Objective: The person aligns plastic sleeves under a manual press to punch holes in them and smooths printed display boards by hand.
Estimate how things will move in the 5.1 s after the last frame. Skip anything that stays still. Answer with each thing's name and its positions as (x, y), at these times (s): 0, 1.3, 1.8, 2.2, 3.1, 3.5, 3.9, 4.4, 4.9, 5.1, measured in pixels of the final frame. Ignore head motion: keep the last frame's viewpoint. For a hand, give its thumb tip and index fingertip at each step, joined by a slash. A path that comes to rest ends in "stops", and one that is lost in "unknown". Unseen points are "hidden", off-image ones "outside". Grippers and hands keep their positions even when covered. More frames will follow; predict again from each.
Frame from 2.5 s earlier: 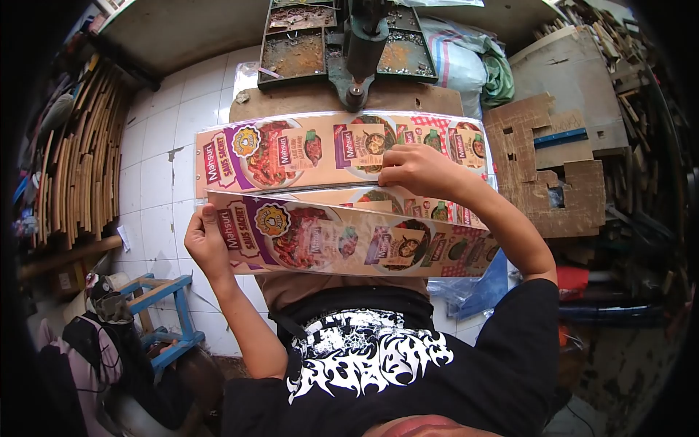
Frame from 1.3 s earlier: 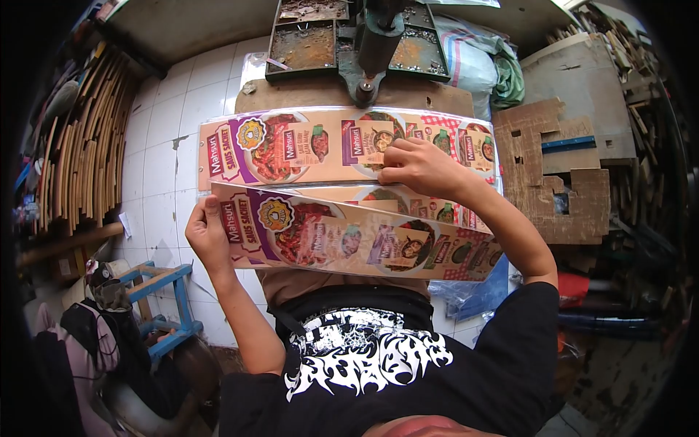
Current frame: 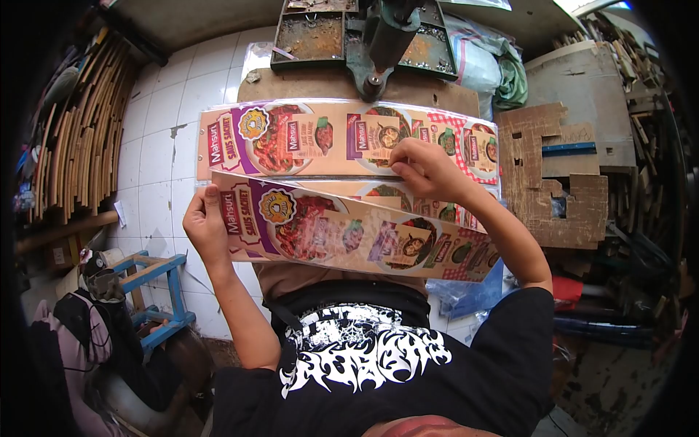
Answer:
printed Mahsuri display board in clear plastic sleeve: (352, 231) (403, 248) (439, 176) (429, 156) (422, 149) (421, 148) (421, 150) (426, 157) stops
left hand: (210, 183)/(221, 200) (261, 211)/(277, 142) (349, 130)/(356, 138) (345, 119)/(354, 128) stops
right hand: (397, 171)/(395, 164) (459, 257)/(443, 273) (487, 185)/(480, 205) (482, 168)/(483, 189) (479, 164)/(489, 185) (478, 163)/(485, 184) (478, 163)/(473, 180) (477, 165)/(467, 176) stops

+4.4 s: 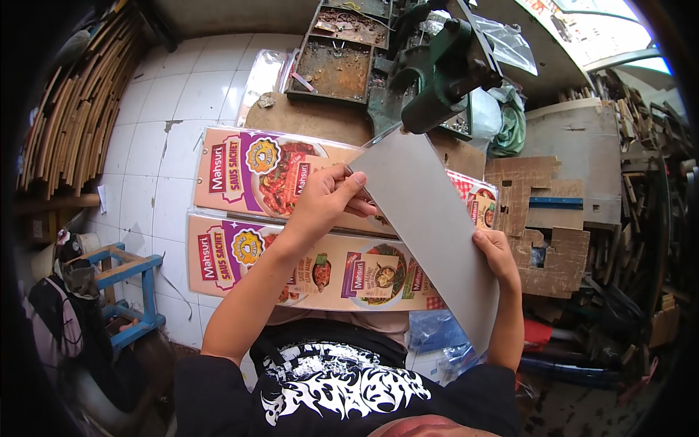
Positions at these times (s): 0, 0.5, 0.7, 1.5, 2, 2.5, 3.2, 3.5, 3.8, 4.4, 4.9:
printed Mahsuri display board in clear plastic sleeve: (433, 224) (432, 222) (432, 222) (420, 267) (417, 268) (415, 268) (413, 270) (414, 270) (414, 271) (415, 272) (430, 251)
left hand: (364, 174)/(369, 185) (363, 174)/(369, 185) (362, 175)/(370, 184) (368, 214)/(375, 207) stops
right hand: (477, 233)/(464, 240) (477, 232)/(464, 240) (476, 231)/(464, 238) (492, 253)/(482, 251) (475, 213)/(461, 193) (450, 139)/(441, 142) (418, 134)/(410, 128) (409, 136)/(407, 131) (399, 138)/(396, 128) (447, 243)/(452, 214) (444, 231)/(461, 192)

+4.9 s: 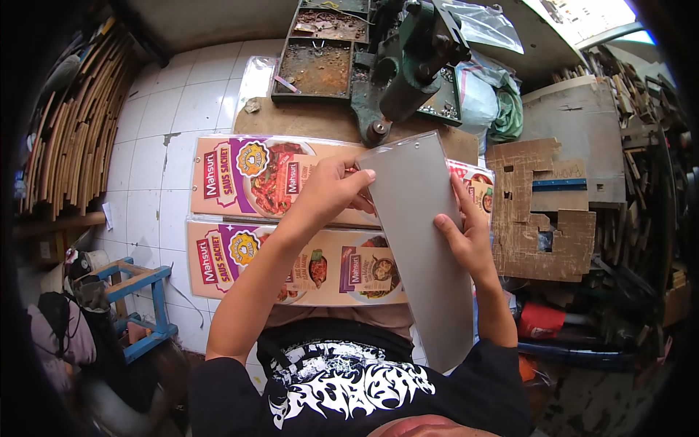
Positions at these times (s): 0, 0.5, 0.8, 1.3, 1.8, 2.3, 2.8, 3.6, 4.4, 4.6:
printed Mahsuri display board in clear plastic sleeve: (423, 240) (426, 208) (426, 208) (424, 206) (425, 210) (424, 210) (423, 210) (428, 218) stops
left hand: (371, 175)/(375, 177) (373, 153)/(377, 153) (373, 157)/(377, 157) (372, 155)/(376, 156) (372, 156)/(376, 156) (371, 158)/(374, 158) (370, 161)/(373, 161) (371, 158)/(375, 158) (371, 158)/(373, 161) (369, 165)/(373, 163)
right hand: (437, 218)/(452, 177) (438, 183)/(450, 146) (439, 182)/(450, 148) (437, 181)/(448, 146) (436, 180)/(446, 145) (436, 180)/(446, 146) (435, 180)/(445, 144) (435, 182)/(443, 144) (435, 183)/(445, 146) (439, 193)/(453, 152)

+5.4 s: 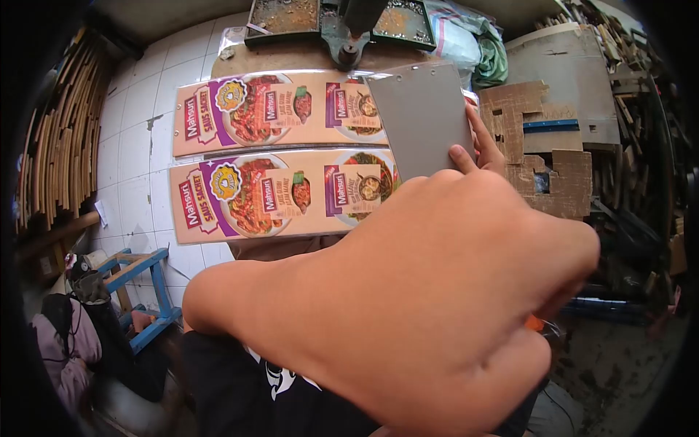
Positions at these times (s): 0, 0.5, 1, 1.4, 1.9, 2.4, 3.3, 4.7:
printed Mahsuri display board in clear plastic sleeve: (428, 147) (439, 169) (451, 149) (494, 191) (454, 193) (411, 189) (324, 218) (334, 111)
left hand: (456, 321)/(481, 292) (511, 317)/(513, 302) (479, 202)/(479, 217) (400, 157)/(407, 169) (357, 127)/(364, 125) (307, 147)/(317, 138) (209, 200)/(219, 156) (184, 147)/(162, 124)
right hand: (452, 148)/(466, 109) (463, 160)/(476, 124) (470, 150)/(474, 116) (507, 154)/(462, 122) (452, 146)/(390, 169) (405, 144)/(342, 176) (349, 208)/(313, 227) (479, 142)/(491, 123)

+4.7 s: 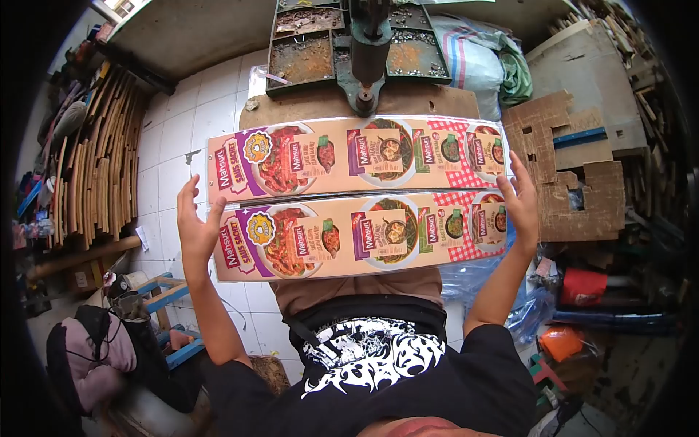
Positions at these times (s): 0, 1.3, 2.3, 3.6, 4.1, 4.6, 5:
left hand: (219, 197)/(197, 175) (339, 143)/(332, 123) (346, 148)/(336, 123) (343, 148)/(335, 122) (343, 148)/(333, 125) (347, 152)/(334, 133) (347, 152)/(336, 132)
right hand: (501, 176)/(513, 153) (373, 157)/(383, 140) (368, 154)/(372, 131) (367, 158)/(378, 131) (369, 155)/(377, 127) (367, 155)/(373, 133) (366, 156)/(370, 126)

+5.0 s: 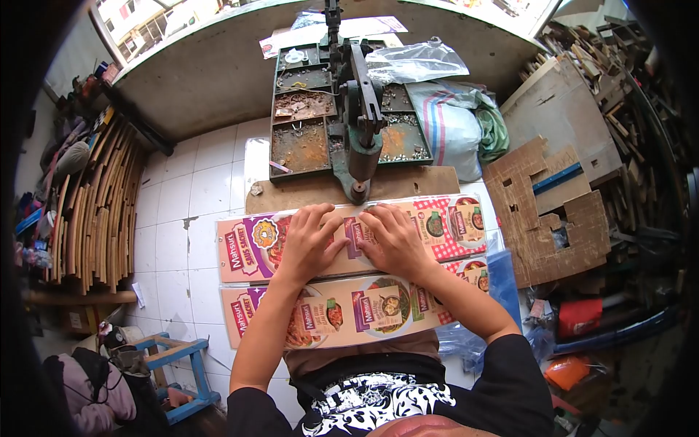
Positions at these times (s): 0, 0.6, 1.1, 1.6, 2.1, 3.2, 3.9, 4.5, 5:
right hand: (362, 242)/(365, 217) (365, 240)/(371, 217) (366, 242)/(370, 216) (364, 243)/(366, 219) (375, 246)/(375, 236) (389, 151)/(386, 147) (386, 154)/(385, 152) (397, 146)/(394, 142) (393, 150)/(389, 146)

